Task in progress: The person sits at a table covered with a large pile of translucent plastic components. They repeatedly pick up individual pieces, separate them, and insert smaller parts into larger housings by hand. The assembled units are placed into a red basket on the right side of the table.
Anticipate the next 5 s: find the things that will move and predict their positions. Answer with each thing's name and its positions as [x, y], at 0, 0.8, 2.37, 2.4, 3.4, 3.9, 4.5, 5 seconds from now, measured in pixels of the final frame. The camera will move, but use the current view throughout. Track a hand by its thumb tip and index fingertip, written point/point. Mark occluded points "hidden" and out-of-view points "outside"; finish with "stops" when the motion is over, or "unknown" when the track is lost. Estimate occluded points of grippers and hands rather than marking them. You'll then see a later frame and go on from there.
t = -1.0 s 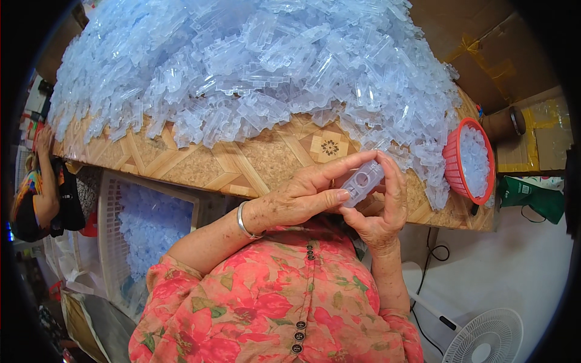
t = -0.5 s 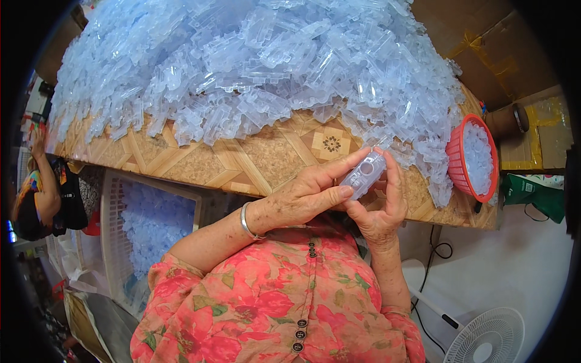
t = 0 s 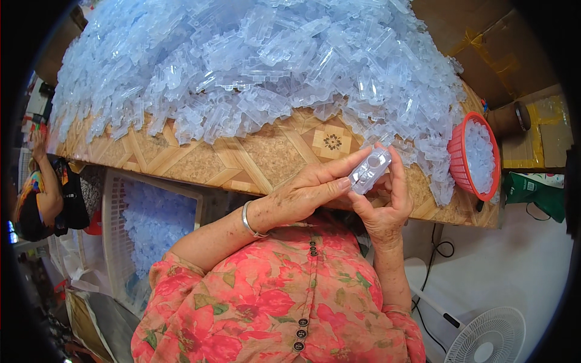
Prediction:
translucent plastic housing with round hole: [369, 171] [365, 177] [357, 176] [356, 175] [343, 168] stops
left hand: [351, 181]/[369, 150] [354, 186]/[369, 156] [354, 201]/[367, 158] [354, 201]/[366, 158] [333, 179]/[343, 156] [334, 180]/[342, 153] [338, 180]/[343, 150] [340, 181]/[346, 152]
right hand: [344, 192]/[388, 146] [343, 201]/[383, 150] [336, 199]/[376, 156] [337, 197]/[376, 156] [383, 170]/[394, 150] [463, 144]/[467, 136] [470, 148]/[471, 140] [484, 144]/[488, 133]

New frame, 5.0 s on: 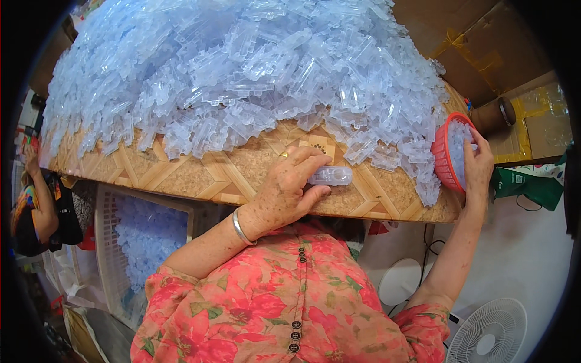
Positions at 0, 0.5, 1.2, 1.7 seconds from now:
small translucent plastic insert: hidden [362, 182] [337, 174] hidden
right hand: [467, 141]/[470, 129] [359, 191]/[363, 176] [338, 185]/[341, 171] [331, 193]/[340, 171]

